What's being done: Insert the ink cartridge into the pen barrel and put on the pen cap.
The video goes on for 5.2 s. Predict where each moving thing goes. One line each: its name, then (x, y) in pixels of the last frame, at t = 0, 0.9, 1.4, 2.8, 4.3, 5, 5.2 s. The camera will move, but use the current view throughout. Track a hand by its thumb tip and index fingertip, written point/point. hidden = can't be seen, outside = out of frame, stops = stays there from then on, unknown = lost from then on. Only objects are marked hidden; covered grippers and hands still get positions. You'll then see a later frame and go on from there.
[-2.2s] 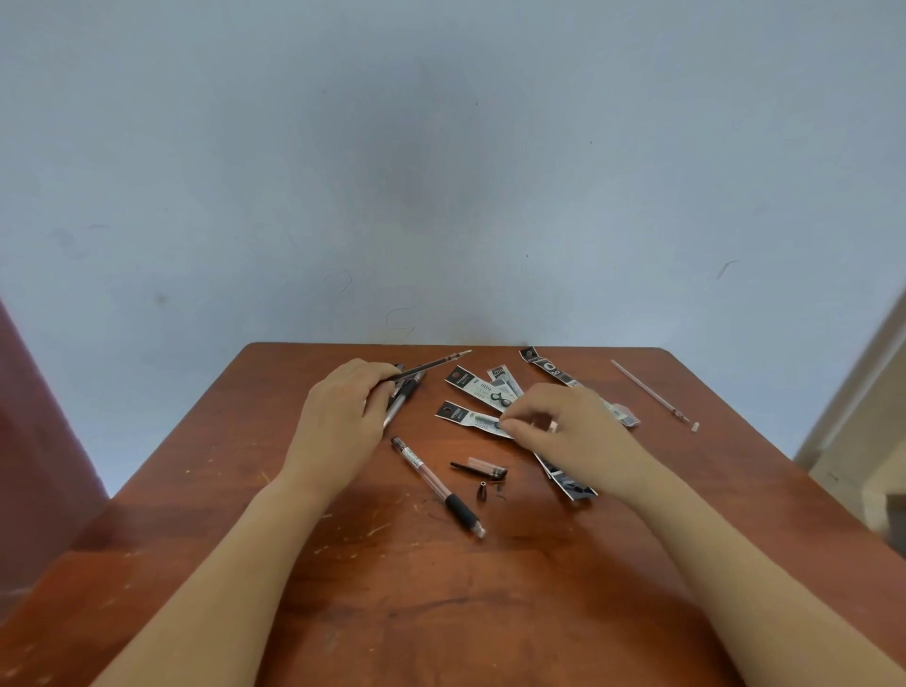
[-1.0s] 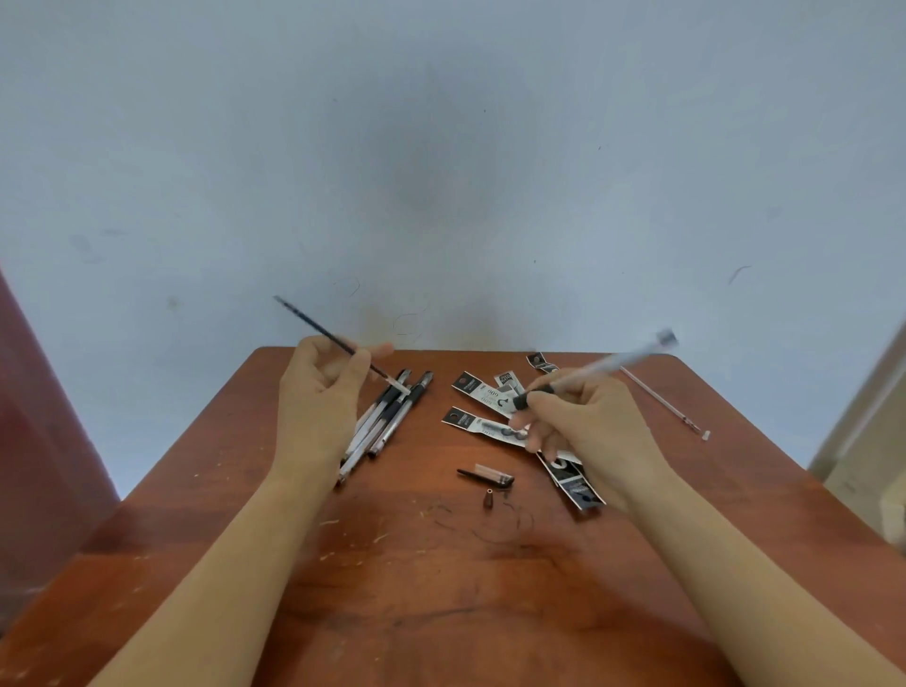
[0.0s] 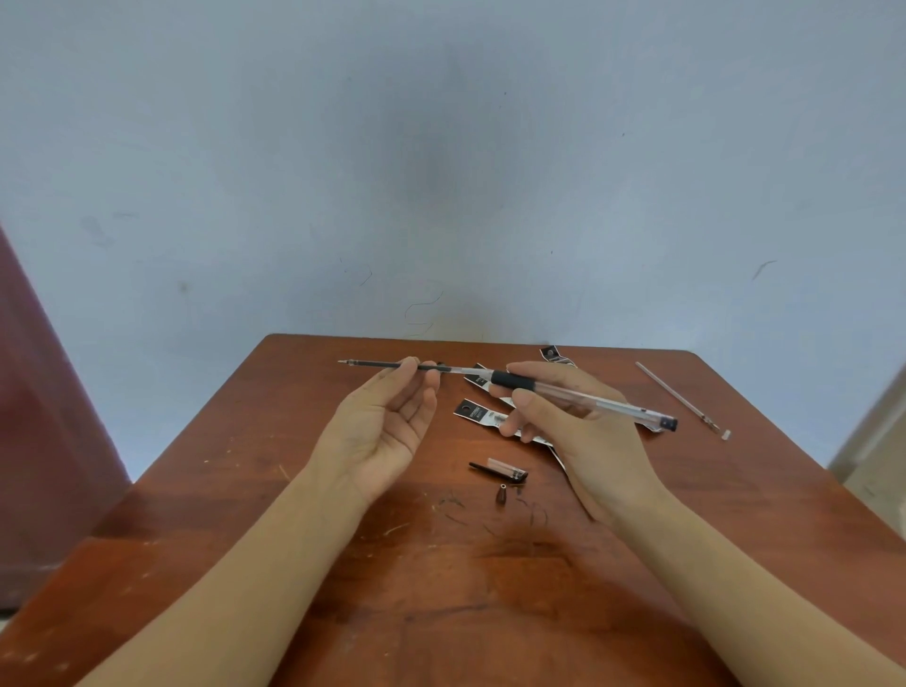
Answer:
clear pen barrel with black grip: (578, 398) (581, 402) (567, 440) (523, 500) (455, 361) (469, 411) (476, 417)
black ink cartridge: (411, 367) (415, 368) (419, 373) (420, 370) (455, 337) hidden hidden
metal pen tip cone: (501, 494) (501, 494) (501, 494) (501, 494) (501, 494) (572, 365) (582, 360)
left hand: (421, 359)/(422, 359) (424, 362)/(423, 362) (427, 367)/(431, 367) (431, 366)/(439, 366) (460, 393)/(468, 391) (460, 415)/(471, 411) (464, 423)/(472, 415)
right hand: (509, 392)/(501, 364) (507, 394)/(499, 369) (485, 417)/(483, 382) (463, 434)/(466, 412) (516, 398)/(501, 371) (569, 365)/(570, 358) (575, 360)/(576, 351)

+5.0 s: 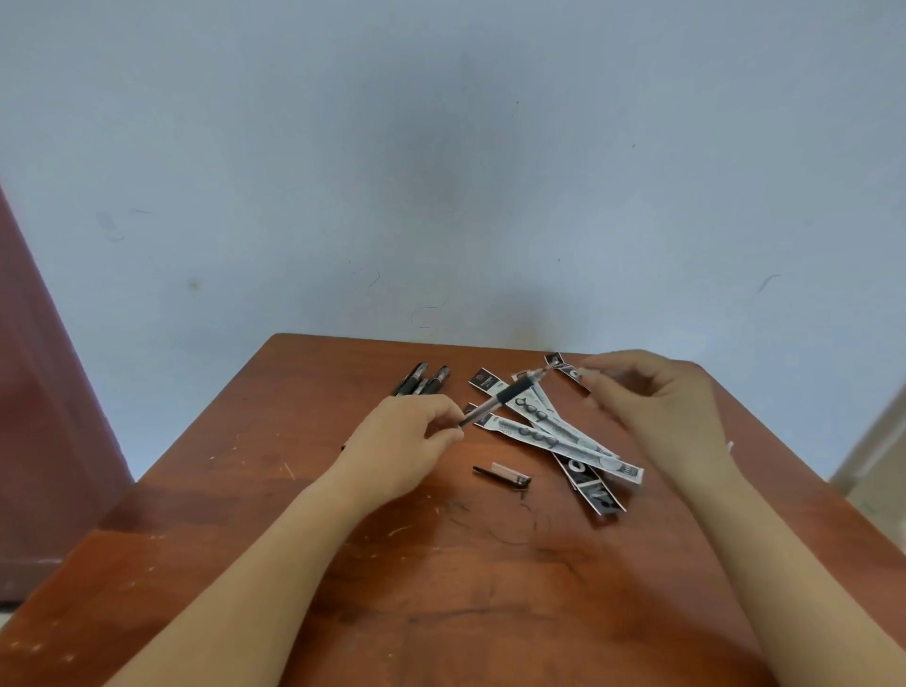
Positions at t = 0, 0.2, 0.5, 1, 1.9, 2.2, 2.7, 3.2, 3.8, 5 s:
clear pen barrel with black grip: (474, 415) (482, 422) (482, 424) (484, 427) (486, 430) (486, 432) (484, 432) (483, 432) (451, 380) (459, 406)
metal pen tip cone: (579, 373) (590, 368) (583, 381) (564, 402) (564, 410) (560, 420) (562, 417) (561, 429) (524, 362) hidden
clear pen cap with black clip: (504, 475) (504, 475) (504, 475) (504, 475) (504, 475) (504, 475) (504, 475) (504, 475) (497, 481) (553, 410)
left hand: (465, 419)/(476, 415) (469, 427)/(478, 420) (470, 427)/(480, 415) (473, 427)/(484, 414) (474, 427)/(485, 416) (472, 425)/(483, 416) (469, 425)/(483, 413) (458, 444)/(461, 445) (419, 395)/(424, 388) (434, 413)/(442, 405)
right hand: (576, 372)/(577, 365) (582, 367)/(583, 358) (569, 384)/(570, 375) (553, 403)/(551, 398) (542, 414)/(550, 417) (548, 409)/(567, 441) (549, 416)/(554, 432) (548, 420)/(558, 441) (492, 477)/(497, 462) (553, 426)/(543, 410)

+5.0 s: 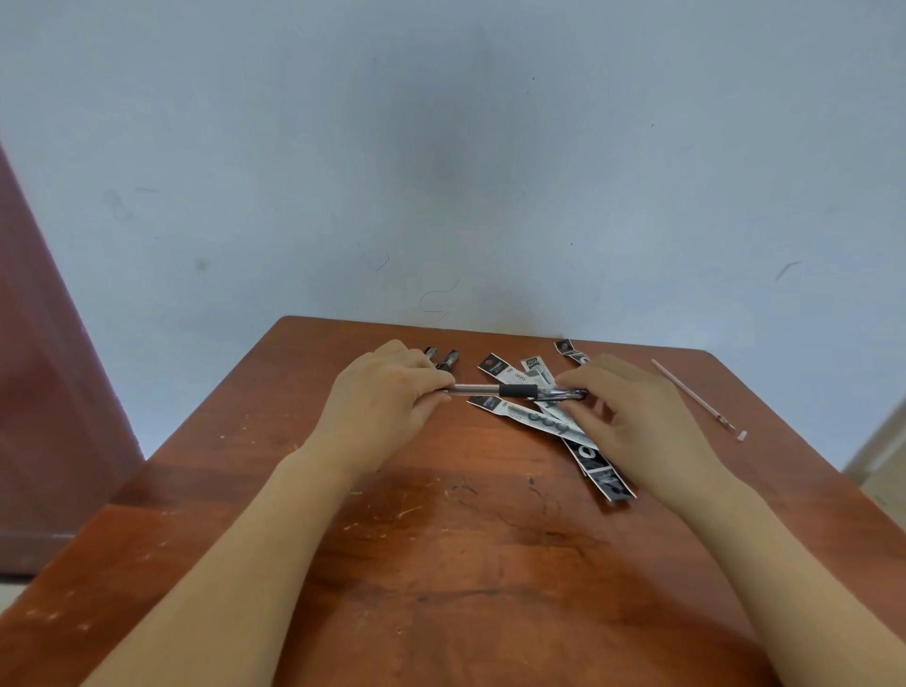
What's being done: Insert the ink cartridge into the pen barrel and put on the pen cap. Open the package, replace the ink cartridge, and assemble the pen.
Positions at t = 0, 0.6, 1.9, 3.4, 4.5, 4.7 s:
clear pen barrel with black grip: (470, 388) (488, 405) (321, 378) (317, 386) stops
clear pen cap with black clip: (565, 394) (577, 408) (348, 349) stops
clear pen barrel with black grip: (441, 372) (441, 372) (441, 372) (474, 366) (593, 401) (599, 390)
clear pen cap with black clip: (452, 358) (452, 358) (452, 358) (529, 354) (474, 384) (478, 397)
left hand: (443, 396)/(451, 389) (466, 408)/(466, 417) (298, 384)/(295, 385) (442, 367)/(431, 373) (480, 373)/(491, 403) (489, 391)/(490, 357)
right hand: (564, 411)/(554, 395) (566, 417)/(555, 403) (463, 510)/(439, 422) (506, 412)/(494, 379) (519, 400)/(529, 403) (520, 392)/(526, 394)

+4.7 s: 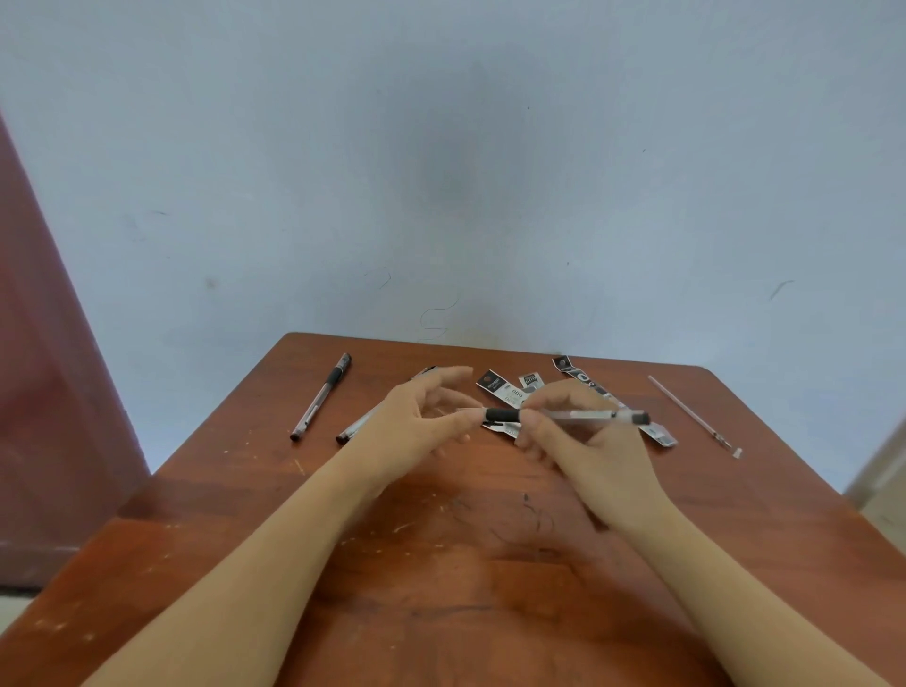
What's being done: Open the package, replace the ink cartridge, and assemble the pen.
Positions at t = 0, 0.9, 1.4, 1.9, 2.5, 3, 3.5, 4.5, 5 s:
clear pen barrel with black grip: (566, 416) (653, 383) (632, 386) (604, 388) (434, 416) (467, 430) (477, 432) (474, 435) (443, 415)
clear pen cap with black clip: (471, 415) (440, 411) (452, 464) (453, 472) stops
metal pen tip cone: hidden (577, 410) (558, 423) (534, 399) (413, 327) (514, 431) (517, 430) (511, 436) (550, 413)
left hand: (484, 409)/(486, 376) (454, 412)/(458, 404) (468, 465)/(473, 456) (472, 434)/(470, 436) (431, 348)/(453, 376) (492, 428)/(511, 403) (487, 429)/(498, 425) (488, 431)/(504, 421) (461, 403)/(473, 392)
right hand: (513, 411)/(518, 413) (638, 363)/(628, 382) (613, 369)/(605, 390) (566, 376)/(557, 395) (527, 412)/(495, 397) (509, 401)/(513, 459) (503, 435)/(495, 418) (503, 432)/(497, 439) (541, 411)/(530, 407)

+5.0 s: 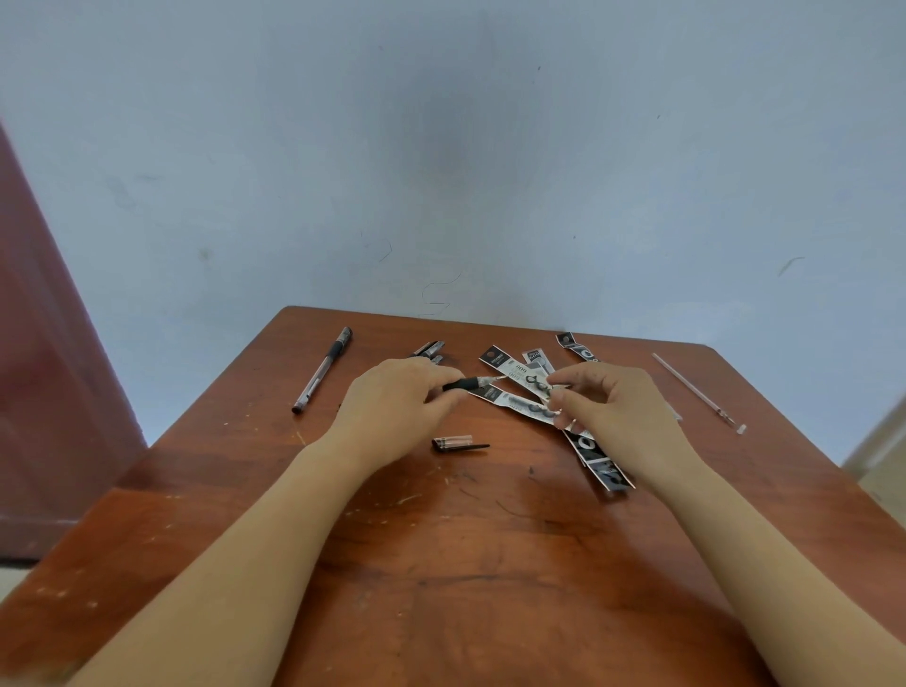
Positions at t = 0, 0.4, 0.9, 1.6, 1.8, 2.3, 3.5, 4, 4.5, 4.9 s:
clear pen barrel with black grip: (450, 387) (452, 389) (455, 394) (467, 411) (465, 407) (436, 381) (446, 384) (478, 432) (480, 478) (484, 484)
metal pen tip cone: (558, 387) (533, 447) (525, 470) stops
empty clear ink cartridge: (497, 378) (498, 383) (507, 396) (520, 416) (527, 410) (735, 330) (708, 372) (730, 389) stops
black and white cartridge package: (538, 411) (538, 411) (538, 411) (538, 411) (538, 411) (538, 411) (538, 411) (538, 411) (567, 417) (572, 405)
left hand: (468, 375)/(478, 366) (469, 377)/(479, 366) (473, 385)/(487, 367) (486, 409)/(509, 390) (483, 403)/(504, 383) (457, 371)/(471, 346) (462, 376)/(482, 355) (490, 435)/(521, 427) (497, 483)/(514, 469) (499, 488)/(511, 471)
right hand: (548, 385)/(537, 380) (527, 435)/(501, 434) (515, 461)/(505, 460) (519, 412)/(511, 411) (530, 406)/(523, 412) (785, 369)/(767, 380) (743, 375)/(728, 395) (580, 399)/(579, 406) (567, 422)/(576, 415) (587, 403)/(584, 420)

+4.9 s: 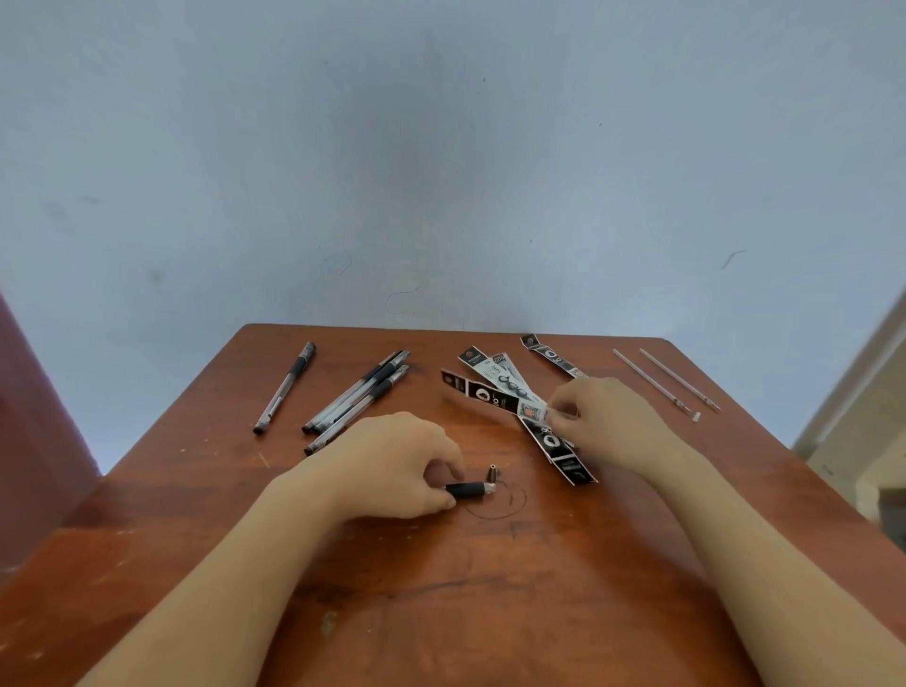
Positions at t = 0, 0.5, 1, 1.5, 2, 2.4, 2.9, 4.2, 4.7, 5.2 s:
clear pen barrel with black grip: (450, 490) (419, 484) stops
black and white cartridge package: (521, 407) (473, 407) (446, 386) (432, 394) (425, 387) (427, 388) (432, 389) (393, 363) (453, 388) (450, 384)
black ink cartridge: hidden hidden hidden hidden hidden hidden hidden (592, 365) (610, 424) (607, 427)
left hand: (467, 493)/(478, 475) (451, 396)/(456, 350) (448, 395)/(454, 353) (440, 407)/(463, 373) (428, 402)/(451, 360) (432, 404)/(455, 361) (431, 404)/(456, 361) (400, 363)/(410, 315) (458, 404)/(471, 359) (456, 402)/(463, 357)
right hand: (550, 402)/(548, 418) (498, 403)/(498, 419) (537, 371)/(532, 379) (490, 389)/(502, 343) (538, 372)/(536, 371) (514, 383)/(504, 377) (510, 394)/(515, 382) (648, 308)/(644, 317) (566, 339)/(551, 352) (547, 370)/(543, 377)

